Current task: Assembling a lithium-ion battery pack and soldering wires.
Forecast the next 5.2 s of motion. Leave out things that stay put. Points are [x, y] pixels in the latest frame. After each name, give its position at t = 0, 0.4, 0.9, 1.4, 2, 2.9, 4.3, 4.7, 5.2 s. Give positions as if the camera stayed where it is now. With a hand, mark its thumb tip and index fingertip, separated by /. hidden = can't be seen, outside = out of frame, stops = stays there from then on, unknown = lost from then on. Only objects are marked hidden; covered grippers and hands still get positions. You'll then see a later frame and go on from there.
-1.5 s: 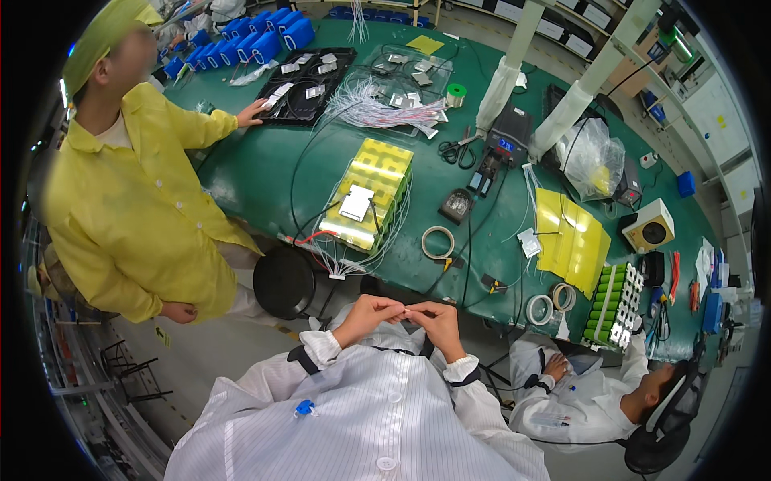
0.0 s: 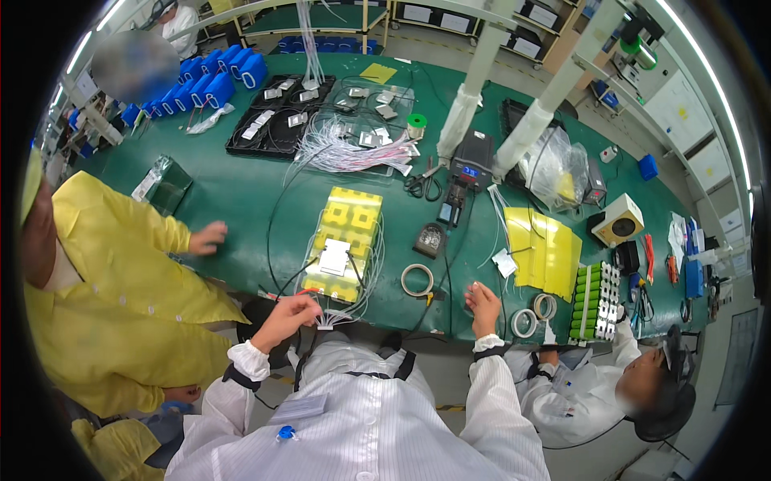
black soldering iron: [458, 203] [458, 203] [458, 203] [458, 203] [458, 203] [459, 265] [354, 305] [361, 314] [360, 351]
left hand: [319, 311]/[321, 314] [312, 281]/[315, 270] [356, 289]/[361, 288] [336, 283]/[339, 280] [339, 280]/[343, 277] [369, 215]/[389, 208] [379, 225]/[379, 215] [345, 210]/[339, 202] [361, 263]/[367, 261]
right hand: [478, 283]/[474, 285] [433, 288]/[429, 290] [401, 372]/[398, 368] [353, 355]/[352, 352] [408, 278]/[425, 280] [462, 266]/[470, 262] [311, 287]/[329, 291] [320, 302]/[335, 309] [350, 348]/[371, 345]

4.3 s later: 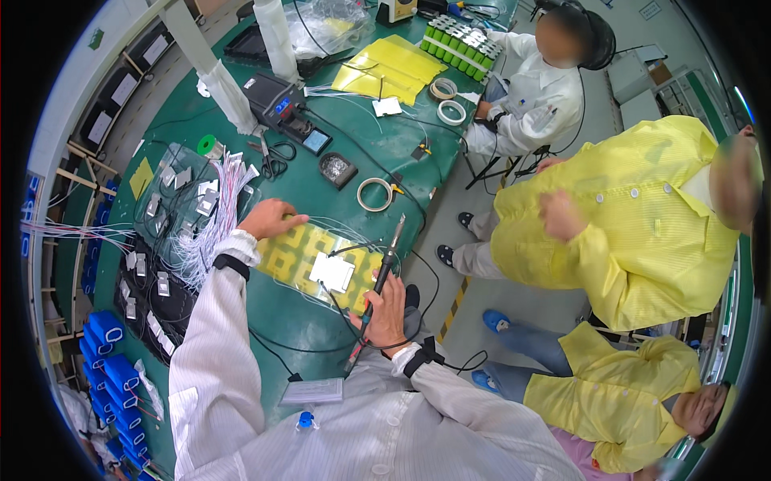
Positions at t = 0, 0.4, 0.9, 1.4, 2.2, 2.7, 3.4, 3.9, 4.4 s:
yellow battery pack: [320, 265] [314, 279] stops
black soldering iron: [384, 271] [398, 264] [444, 273] [440, 297] [459, 255] [446, 258] [432, 236] [429, 227] [426, 226]
short black lead wire: [347, 249] [347, 249] [340, 247] [343, 254] [338, 250] [344, 254] [340, 254] [337, 253] [332, 252]
left hand: [304, 220]/[292, 219] [276, 255]/[264, 260] [344, 249]/[342, 243] [354, 256]/[351, 254] stops
right hand: [356, 313]/[368, 292] [378, 305]/[392, 289] [442, 281]/[442, 260] [423, 286]/[432, 281] [439, 256]/[443, 247] [423, 260]/[424, 252] [407, 239]/[408, 238] [407, 231]/[407, 230] [410, 226]/[408, 227]

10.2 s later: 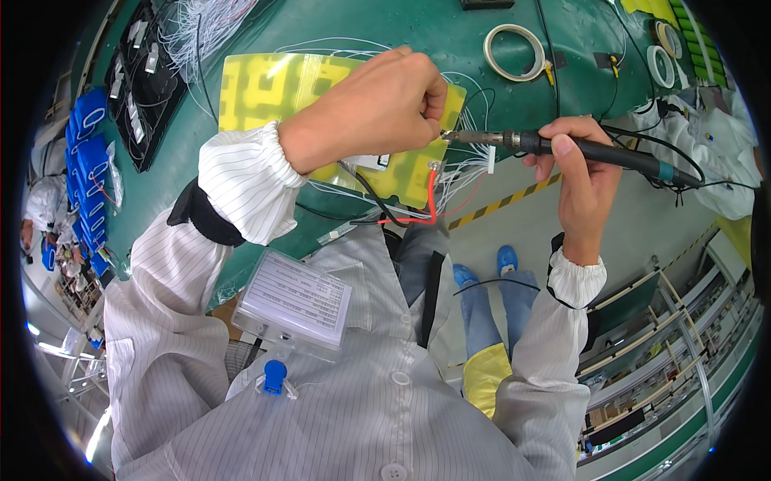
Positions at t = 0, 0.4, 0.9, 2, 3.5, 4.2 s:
black soldering iron: [571, 148] [571, 148] [568, 150] [574, 148] [547, 258] [473, 194]
short black lead wire: [425, 118] [426, 118] [425, 119] [422, 118] [403, 110] [390, 81]
left hand: [429, 124]/[419, 113] [428, 123]/[420, 113] [428, 123]/[418, 112] [429, 126]/[421, 117] [417, 123]/[407, 115] [274, 56]/[258, 71]
right hand: [556, 135]/[548, 131] [558, 138]/[548, 132] [559, 142]/[548, 135] [556, 135]/[546, 132] [533, 261]/[551, 243] [414, 193]/[472, 177]

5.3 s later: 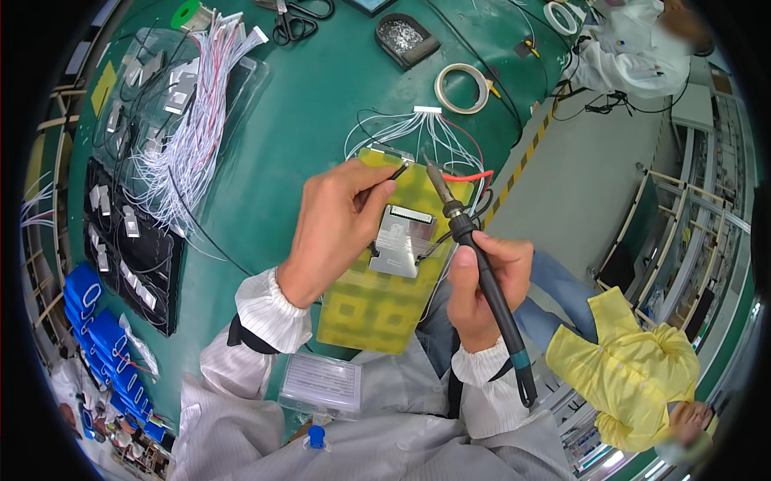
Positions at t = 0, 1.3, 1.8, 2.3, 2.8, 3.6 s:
black soldering iron: [482, 271] [463, 266] [466, 263] [482, 256] [486, 254] [536, 237]
short black lead wire: [393, 177] [388, 183] [387, 183] [387, 184] [384, 190] [377, 186]
left hand: [390, 189]/[391, 172] [390, 185]/[392, 175] [388, 186]/[390, 176] [388, 186]/[388, 176] [390, 188]/[393, 176] [378, 202]/[367, 165]
right hand: [457, 251]/[480, 241] [443, 249]/[461, 243] [448, 248]/[464, 240] [477, 237]/[480, 233] [475, 235]/[481, 231] [550, 251]/[547, 231]

